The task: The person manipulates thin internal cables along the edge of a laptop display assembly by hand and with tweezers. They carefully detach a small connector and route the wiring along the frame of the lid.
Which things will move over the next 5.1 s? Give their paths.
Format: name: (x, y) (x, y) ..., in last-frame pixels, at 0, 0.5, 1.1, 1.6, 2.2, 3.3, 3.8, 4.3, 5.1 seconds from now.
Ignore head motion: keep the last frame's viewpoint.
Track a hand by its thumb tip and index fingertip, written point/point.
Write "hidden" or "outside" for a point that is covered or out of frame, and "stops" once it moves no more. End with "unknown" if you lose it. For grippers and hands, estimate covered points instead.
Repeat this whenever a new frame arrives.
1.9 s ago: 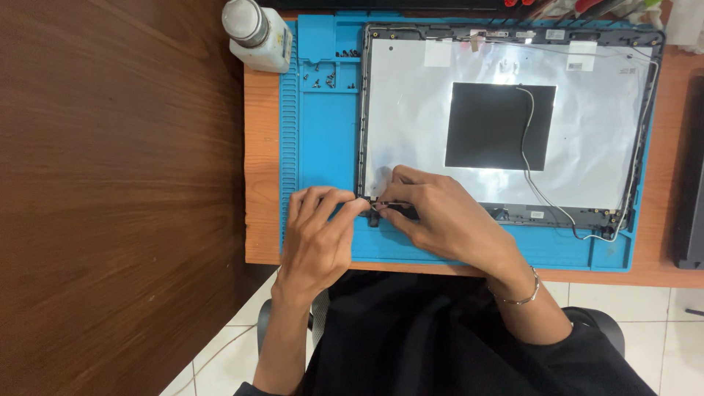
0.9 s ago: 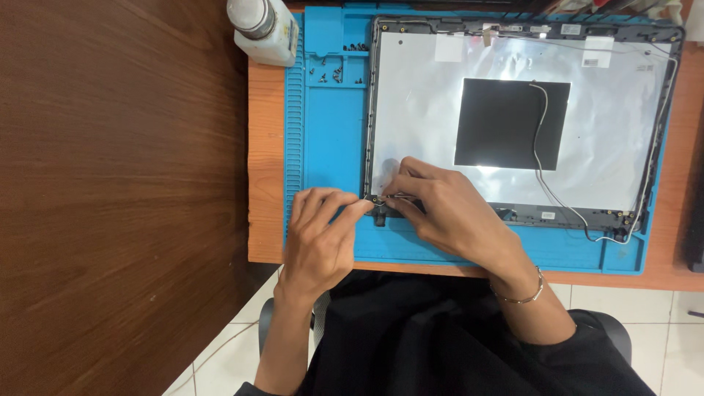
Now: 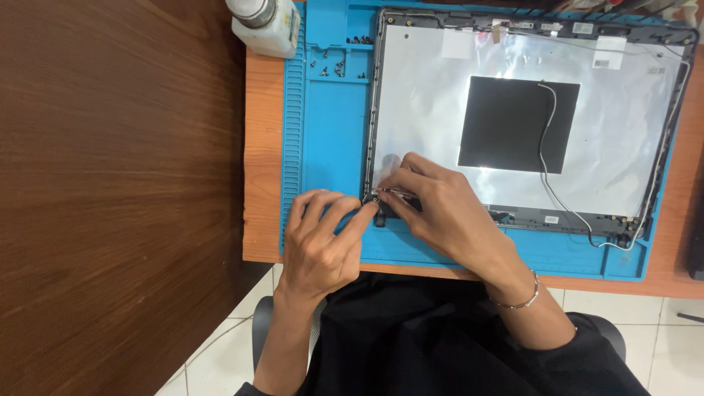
thin white cable with taped connector: (398, 194) (403, 204) (403, 227) (396, 229) (389, 218) (397, 220) (401, 224) (396, 223) (384, 219)
thin black cable with connector: (497, 220) (417, 214) (490, 226) (487, 226) (487, 227) (483, 226) (492, 224) (491, 224) (487, 236)
left hand: (354, 223)/(369, 204) (360, 221)/(375, 204) (356, 218)/(376, 201) (347, 218)/(367, 207) (356, 224)/(374, 206) (361, 224)/(375, 204) (364, 211)/(379, 198) (361, 210)/(380, 198) (351, 225)/(366, 207)
right hand: (383, 199)/(387, 190) (394, 211)/(395, 201) (395, 231)/(392, 217) (392, 236)/(385, 216) (395, 234)/(387, 209) (392, 230)/(394, 214) (404, 234)/(395, 215) (402, 238)/(391, 210) (403, 246)/(386, 209)

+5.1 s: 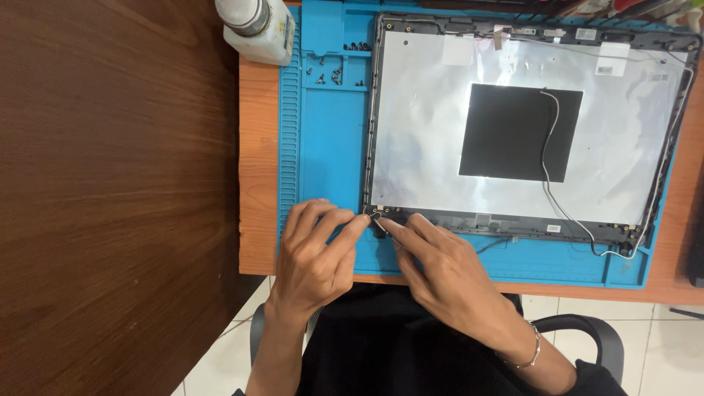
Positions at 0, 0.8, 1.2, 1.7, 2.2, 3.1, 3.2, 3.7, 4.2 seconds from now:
thin white cable with taped connector: (383, 228) (408, 235) (397, 231) (409, 232) (414, 225) (406, 231) (406, 230) (410, 225) (412, 222)
thin black cable with connector: (488, 245) (432, 251) (506, 259) (437, 241) (436, 234) (432, 240) (432, 238) (429, 232) (427, 230)
right hand: (402, 254)/(385, 217) (408, 245)/(399, 224) (406, 244)/(396, 220) (407, 237)/(398, 226) (402, 231)/(399, 221) (399, 235)/(394, 224) (400, 236)/(394, 224) (398, 238)/(396, 225) (400, 236)/(398, 214)

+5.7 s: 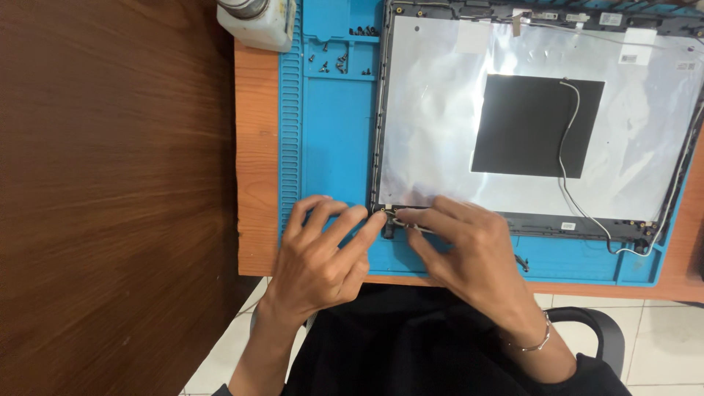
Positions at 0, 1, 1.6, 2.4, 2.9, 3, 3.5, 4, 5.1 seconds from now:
thin white cable with taped connector: (414, 228) (413, 231) (409, 244) (405, 239) (410, 241) (410, 241) (419, 236) (422, 238) (417, 227)
thin black cable with connector: (427, 232) (432, 249) (431, 255) (430, 254) (434, 255) (435, 254) (443, 245) (446, 247) (445, 240)
left hand: (355, 244)/(379, 214) (359, 242)/(381, 211) (366, 223)/(384, 214) (364, 226)/(384, 212) (358, 214)/(379, 205) (359, 215)/(381, 201) (355, 216)/(380, 204) (372, 214)/(380, 205) (380, 216)/(379, 207)
right hand: (412, 230)/(403, 211) (409, 234)/(407, 214) (406, 247)/(391, 222) (410, 247)/(388, 216) (412, 249)/(389, 218) (409, 249)/(389, 217) (415, 245)/(392, 226) (426, 244)/(397, 222) (420, 239)/(415, 224)

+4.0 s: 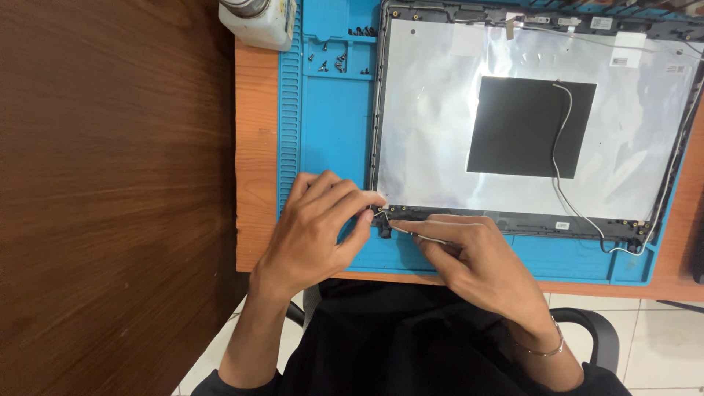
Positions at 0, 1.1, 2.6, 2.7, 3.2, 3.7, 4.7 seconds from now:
thin white cable with taped connector: (420, 236) (415, 226) (412, 229) (412, 229) (416, 207) (418, 205) (417, 218)
thin black cable with connector: (444, 245) (443, 238) (438, 237) (438, 238) (450, 222) (450, 221) (445, 230)
right hand: (424, 243)/(395, 221) (418, 238)/(413, 223) (414, 238)/(412, 228) (414, 237)/(412, 227) (419, 216)/(421, 206) (420, 214)/(423, 204) (413, 228)/(412, 216)

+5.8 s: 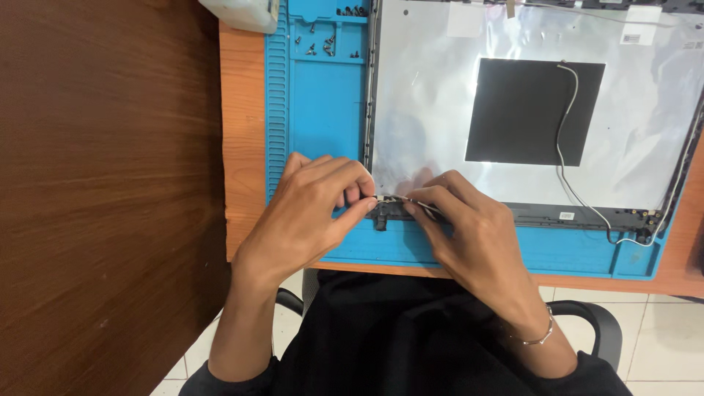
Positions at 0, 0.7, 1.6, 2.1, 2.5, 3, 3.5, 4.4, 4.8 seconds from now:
thin white cable with taped connector: (411, 200) (405, 211) (405, 209) (404, 210) (404, 222) (402, 221) (412, 226) (427, 222) (433, 204)
thin black cable with connector: (438, 216) (425, 236) (427, 225) (427, 229) (429, 238) (422, 236) (434, 246) (413, 228) (437, 243)
left hand: (373, 205)/(365, 201) (369, 193)/(353, 189) (373, 189)/(351, 193) (373, 191)/(354, 193) (370, 193)/(353, 195) (372, 193)/(355, 193) (372, 193)/(357, 193) (379, 202)/(356, 190) (376, 203)/(351, 195)
right hand: (409, 208)/(411, 198) (395, 221)/(399, 209) (404, 218)/(403, 205) (399, 221)/(399, 208) (404, 228)/(396, 212) (402, 226)/(397, 209) (406, 238)/(398, 214) (429, 246)/(436, 221) (466, 264)/(487, 196)

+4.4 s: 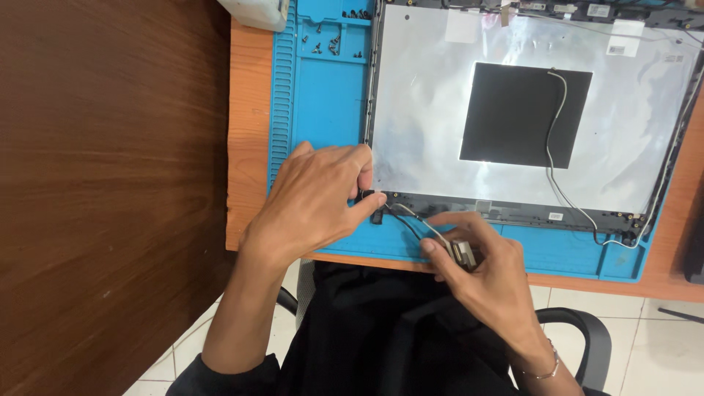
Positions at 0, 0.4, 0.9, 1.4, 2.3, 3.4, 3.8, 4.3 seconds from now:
thin white cable with taped connector: (425, 222) (431, 205) (435, 203) (431, 205) (404, 213) (385, 210) (381, 209) (388, 210)
thin black cable with connector: (411, 228) (434, 242) (454, 250) (454, 250) (422, 248) (403, 244) (403, 244) (404, 233)
left hand: (379, 201)/(357, 189) (376, 202)/(352, 194) (378, 204)/(359, 197) (380, 203)/(373, 191) (403, 252)/(402, 236) (359, 251)/(369, 245) (372, 244)/(372, 241) (385, 233)/(381, 228)
right hand: (426, 246)/(434, 222) (462, 265)/(484, 200) (497, 236)/(497, 201) (465, 229)/(462, 209) (415, 232)/(419, 209) (406, 220)/(397, 207) (411, 223)/(384, 210) (415, 225)/(404, 208)

